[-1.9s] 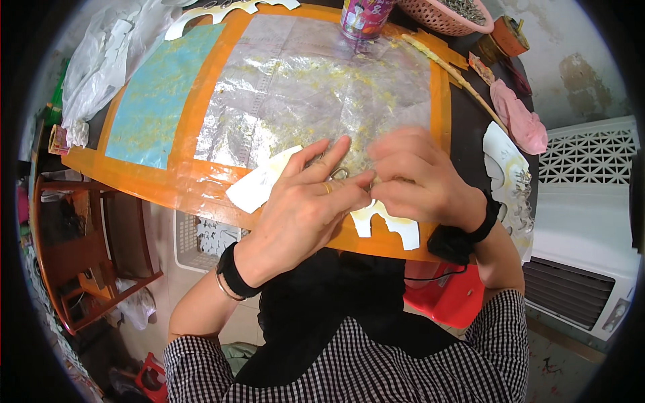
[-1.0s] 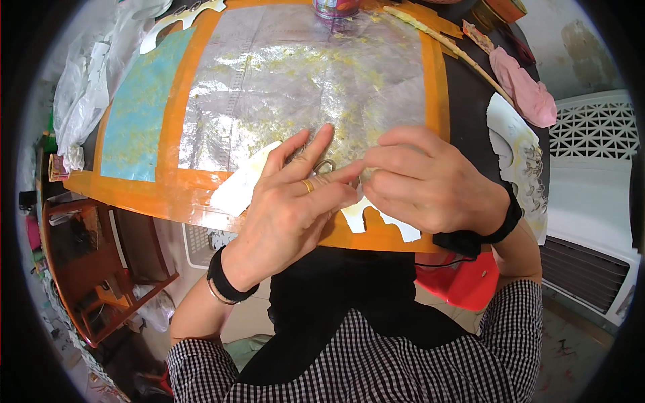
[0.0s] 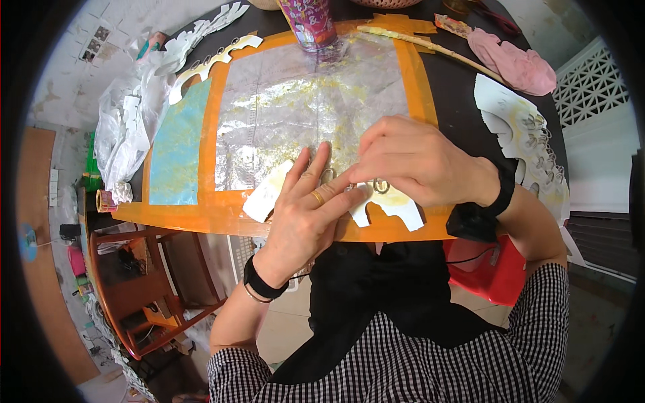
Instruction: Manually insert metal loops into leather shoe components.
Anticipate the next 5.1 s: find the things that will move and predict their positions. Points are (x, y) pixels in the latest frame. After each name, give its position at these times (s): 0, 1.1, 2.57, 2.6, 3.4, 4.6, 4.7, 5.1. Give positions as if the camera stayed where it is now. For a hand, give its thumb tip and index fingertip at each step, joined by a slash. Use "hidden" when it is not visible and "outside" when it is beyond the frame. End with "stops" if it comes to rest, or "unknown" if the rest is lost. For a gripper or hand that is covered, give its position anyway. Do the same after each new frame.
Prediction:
white scalloped leather shoe piece with metal loops: (353, 193) (353, 194) (351, 193) (352, 193) (343, 192) stops
left hand: (345, 204)/(359, 191) (343, 212)/(360, 193) (339, 211)/(364, 186) (338, 211)/(365, 187) (348, 199)/(338, 188) (337, 197)/(327, 192) (340, 192)/(327, 187) (335, 190)/(326, 188)
right hand: (381, 179)/(363, 181) (374, 183)/(386, 182) (378, 180)/(374, 182) (379, 180)/(375, 181) (384, 202)/(374, 195) (385, 199)/(361, 190) stops

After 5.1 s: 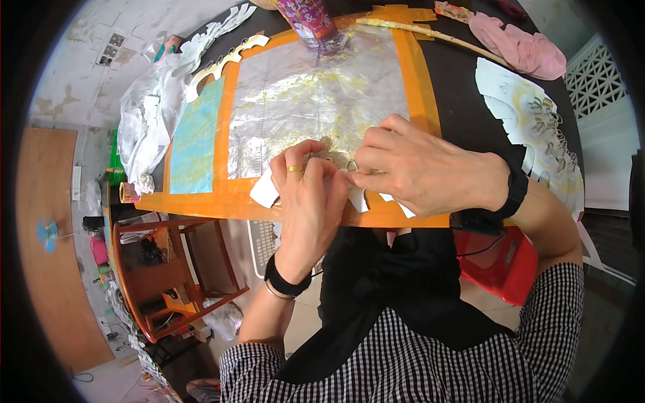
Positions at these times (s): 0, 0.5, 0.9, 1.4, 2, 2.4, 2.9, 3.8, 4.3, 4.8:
white scalloped leather shoe piece with metal loops: (346, 182) (344, 181) (345, 183) (347, 181) (349, 183) (349, 184) (351, 186) (354, 183) (347, 180) (334, 229)
left hand: (339, 177)/(330, 174) (340, 180)/(325, 174) (334, 187)/(337, 173) (348, 186)/(348, 175) (346, 187)/(346, 179) (339, 196)/(346, 185) (373, 234)/(354, 197) (374, 236)/(365, 191) (355, 227)/(332, 194) (331, 237)/(346, 217)
right hand: (385, 187)/(368, 178) (381, 190)/(373, 179) (381, 187)/(374, 180) (375, 182)/(372, 173) (369, 180)/(372, 178) (372, 189)/(373, 184) (391, 203)/(387, 189) (374, 181)/(370, 163) (372, 185)/(367, 164) (359, 247)/(360, 227)

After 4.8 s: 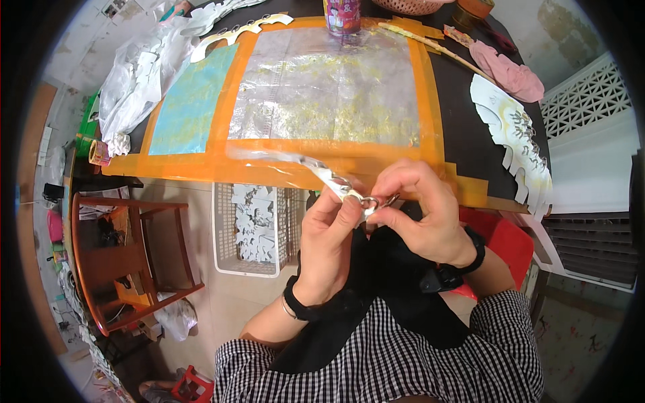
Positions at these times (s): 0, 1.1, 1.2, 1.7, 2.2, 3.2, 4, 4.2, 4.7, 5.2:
white scalloped leather shoe piece with metal loops: (348, 193) (351, 205) (351, 209) (347, 213) (350, 223) (340, 211) (337, 205) (342, 208) stops
left hand: (348, 199)/(358, 185) (331, 199)/(341, 186) (335, 202)/(342, 188) (338, 208)/(336, 191) (340, 215)/(338, 200) (318, 191)/(336, 186) (341, 209)/(344, 190) (343, 210)/(344, 184) (337, 210)/(342, 188) (321, 205)/(335, 190)
right hand: (370, 215)/(377, 191) (384, 193)/(389, 181) (371, 206)/(378, 196) (363, 208)/(368, 203) (368, 210)/(378, 205) (356, 200)/(366, 177) (356, 197)/(378, 185) (359, 198)/(374, 180) (373, 191)/(360, 177) (352, 205)/(360, 182)

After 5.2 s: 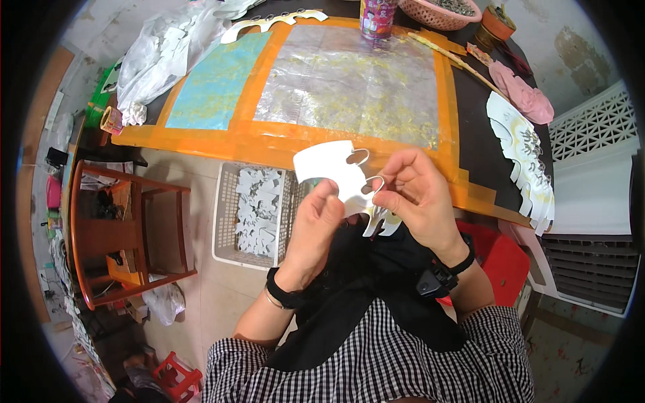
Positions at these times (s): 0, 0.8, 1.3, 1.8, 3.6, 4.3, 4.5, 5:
white scalloped leather shoe piece with metal loops: (361, 200) (354, 191) (367, 216) (377, 169) (367, 177) (375, 178) stops
left hand: (343, 193)/(355, 182) (327, 166)/(347, 162) (351, 227)/(345, 191) (360, 207)/(362, 199) (373, 210)/(372, 200) (376, 212)/(368, 206) (376, 210)/(370, 208) (376, 210)/(374, 198)
right hand: (372, 197)/(382, 176) (387, 185)/(382, 151) (386, 212)/(387, 200) (389, 194)/(383, 183) (391, 199)/(390, 195) (393, 204)/(396, 199) (391, 201)/(393, 194) (390, 196)/(400, 190)

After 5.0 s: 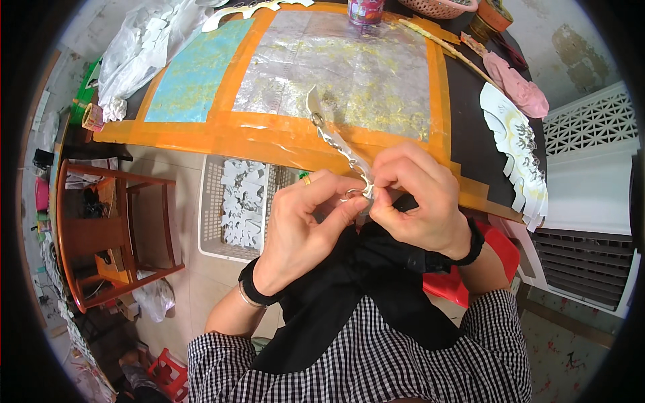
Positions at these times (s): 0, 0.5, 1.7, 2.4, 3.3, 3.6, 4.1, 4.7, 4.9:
white scalloped leather shoe piece with metal loops: (361, 169) (358, 166) (374, 166) (368, 165) (354, 175) (351, 192) (346, 241) (372, 152) (371, 147)
left hand: (362, 206)/(360, 192) (356, 212)/(357, 193) (350, 191)/(362, 197) (342, 181)/(355, 173) (343, 195)/(363, 185) (341, 196)/(359, 183) (361, 232)/(365, 212) (299, 145)/(294, 126) (330, 144)/(321, 120)
right hand: (377, 191)/(387, 186) (367, 193)/(377, 188) (365, 205)/(377, 199) (354, 226)/(363, 198) (361, 226)/(362, 215) (358, 252)/(364, 234) (399, 220)/(398, 168) (412, 138)/(404, 135) (415, 134)/(407, 128)

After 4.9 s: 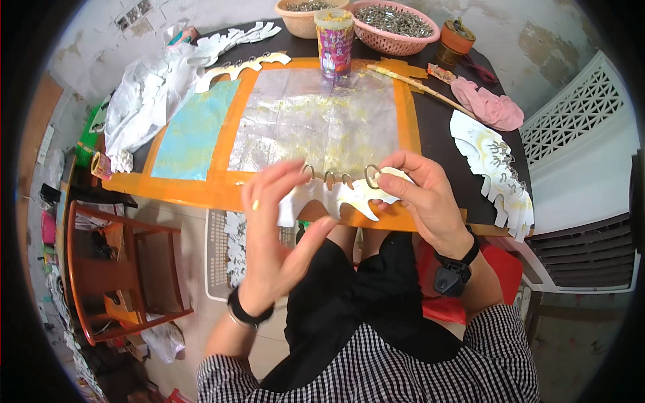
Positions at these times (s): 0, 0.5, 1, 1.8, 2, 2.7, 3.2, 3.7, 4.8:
white scalloped leather shoe piece with metal loops: (343, 195) (356, 211) (340, 221) (354, 241) (357, 246) (358, 250) (335, 225) (307, 204) (308, 179)
left hand: (305, 198)/(295, 179) (362, 203)/(349, 191) (345, 221)/(346, 182) (350, 231)/(356, 197) (352, 234)/(357, 204) (349, 206)/(356, 207) (353, 267)/(341, 206) (348, 204)/(320, 178) (345, 196)/(325, 172)
right hand: (380, 178)/(373, 173) (379, 180)/(376, 177) (357, 200)/(357, 197) (363, 219)/(366, 215) (363, 220)/(365, 218) (370, 230)/(370, 227) (374, 212)/(376, 204) (363, 201)/(360, 191) (355, 188)/(355, 179)

